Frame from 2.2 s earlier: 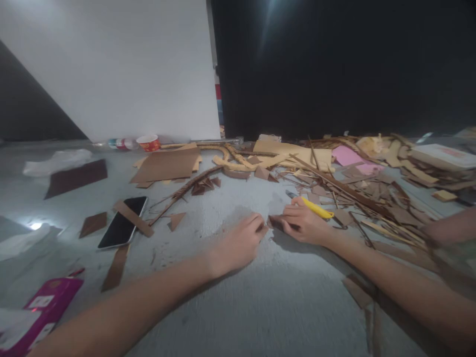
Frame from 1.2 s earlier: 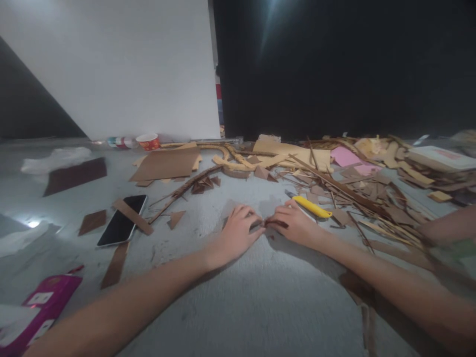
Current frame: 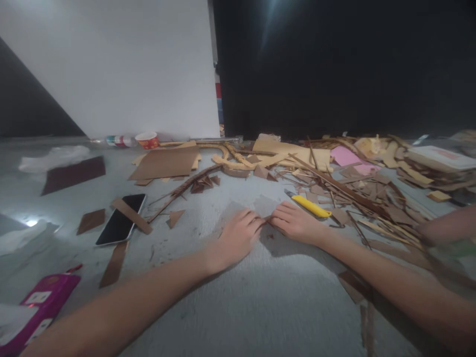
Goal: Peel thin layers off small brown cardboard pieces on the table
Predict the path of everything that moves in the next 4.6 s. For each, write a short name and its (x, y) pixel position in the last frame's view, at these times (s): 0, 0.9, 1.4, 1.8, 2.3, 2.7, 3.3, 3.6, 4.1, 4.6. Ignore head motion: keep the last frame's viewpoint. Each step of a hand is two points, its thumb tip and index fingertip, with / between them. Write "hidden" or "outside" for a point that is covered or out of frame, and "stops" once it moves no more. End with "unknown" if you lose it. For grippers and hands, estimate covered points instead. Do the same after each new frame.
left hand: (264, 228)/(268, 226) (263, 238)/(268, 231) (260, 240)/(268, 236) (259, 240)/(269, 236) (259, 241)/(271, 234) (260, 242)/(273, 235) (261, 240)/(269, 234) (261, 239)/(267, 233) (260, 239)/(271, 230) (258, 240)/(272, 229)
right hand: (272, 224)/(272, 227) (277, 226)/(270, 227) (274, 222)/(272, 226) (268, 218)/(274, 223) (267, 219)/(274, 223) (279, 219)/(275, 223) (279, 225)/(289, 235) (274, 227)/(285, 239) (270, 208)/(273, 216) (271, 218)/(274, 220)

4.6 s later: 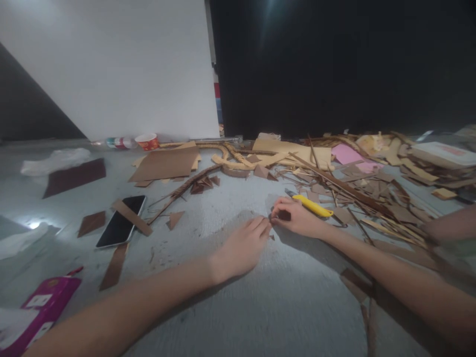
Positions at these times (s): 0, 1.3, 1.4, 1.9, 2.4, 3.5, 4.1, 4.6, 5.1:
small brown cardboard piece: (269, 219) (272, 223) (271, 222) (261, 212) (250, 202) (251, 204) (246, 203) (247, 202) (248, 207)
left hand: (258, 241)/(273, 229) (257, 240)/(273, 230) (257, 239)/(274, 231) (259, 215)/(261, 218) (250, 203)/(249, 211) (252, 206)/(251, 212) (246, 198)/(247, 205) (247, 199)/(246, 203) (250, 203)/(249, 209)
right hand: (271, 219)/(275, 221) (279, 225)/(281, 233) (280, 224)/(281, 232) (264, 212)/(268, 219) (253, 204)/(258, 213) (256, 203)/(253, 208) (255, 205)/(246, 207) (256, 204)/(250, 209) (252, 204)/(256, 214)

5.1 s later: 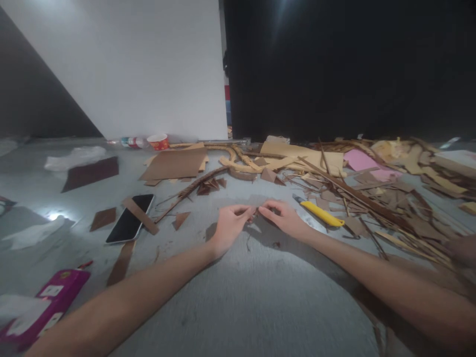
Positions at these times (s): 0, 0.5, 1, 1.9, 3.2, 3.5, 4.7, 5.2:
right hand: (258, 208)/(262, 218) (257, 211)/(262, 219) (261, 205)/(264, 214) (258, 210)/(262, 217) (266, 213)/(260, 212) (266, 215)/(260, 214) (261, 209)/(264, 219) (261, 210)/(264, 220)

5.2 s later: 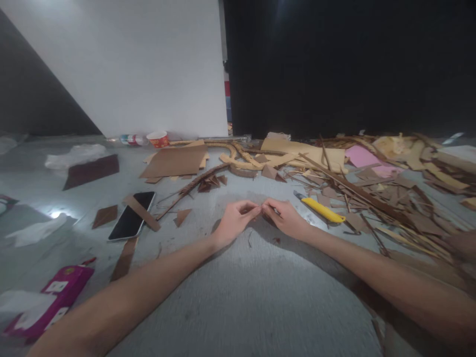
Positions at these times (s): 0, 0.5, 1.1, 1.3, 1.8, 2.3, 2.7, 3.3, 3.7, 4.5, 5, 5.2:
left hand: (264, 208)/(261, 213) (261, 205)/(258, 212) (262, 206)/(261, 213) (261, 206)/(259, 214) (262, 208)/(260, 215) (260, 204)/(257, 211) (262, 207)/(259, 214) (262, 206)/(259, 212) (261, 205)/(259, 210) (259, 205)/(260, 215) (234, 172)/(235, 171) (244, 175)/(245, 171)
right hand: (262, 206)/(265, 217) (258, 211)/(264, 220) (260, 208)/(268, 218) (260, 207)/(267, 218) (262, 204)/(265, 213) (262, 206)/(266, 216) (261, 208)/(267, 218) (265, 202)/(267, 211) (263, 206)/(264, 207) (261, 209)/(263, 211) (264, 204)/(265, 207) (265, 202)/(266, 205)

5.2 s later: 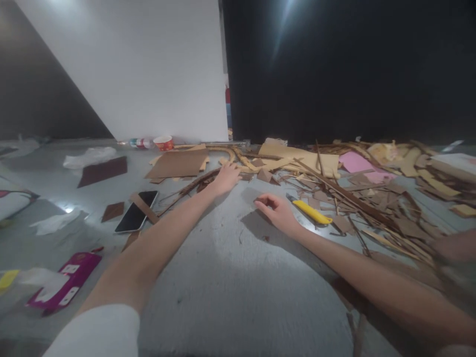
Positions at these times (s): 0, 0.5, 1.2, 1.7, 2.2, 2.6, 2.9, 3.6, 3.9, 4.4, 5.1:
longer brown cardboard piece: (245, 177) (243, 182) (249, 208) (251, 206) (250, 205) (248, 206) (248, 207) (244, 209) stops
left hand: (241, 178)/(242, 174) (241, 188)/(245, 183) (244, 214)/(251, 207) (247, 216)/(256, 208) (246, 215)/(255, 208) (246, 214)/(252, 203) (247, 215)/(256, 201) (247, 214)/(253, 202) stops
right hand: (256, 203)/(257, 206) (263, 196)/(264, 197) (262, 200)/(264, 201) (258, 205)/(258, 204) (257, 205)/(255, 207) (258, 205)/(255, 203) (258, 205)/(255, 203) (257, 208)/(254, 208) (256, 211)/(252, 211) (254, 206)/(254, 210) (255, 211)/(248, 210)

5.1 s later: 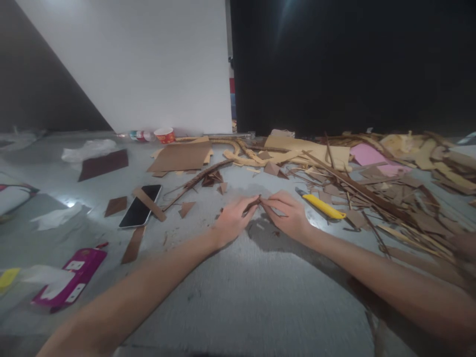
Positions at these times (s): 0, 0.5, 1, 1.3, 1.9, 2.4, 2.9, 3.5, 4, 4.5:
longer brown cardboard piece: (252, 204) (255, 205) (254, 204) (253, 203) (254, 204) (253, 203) (253, 205) (254, 204) (254, 198) (259, 197)

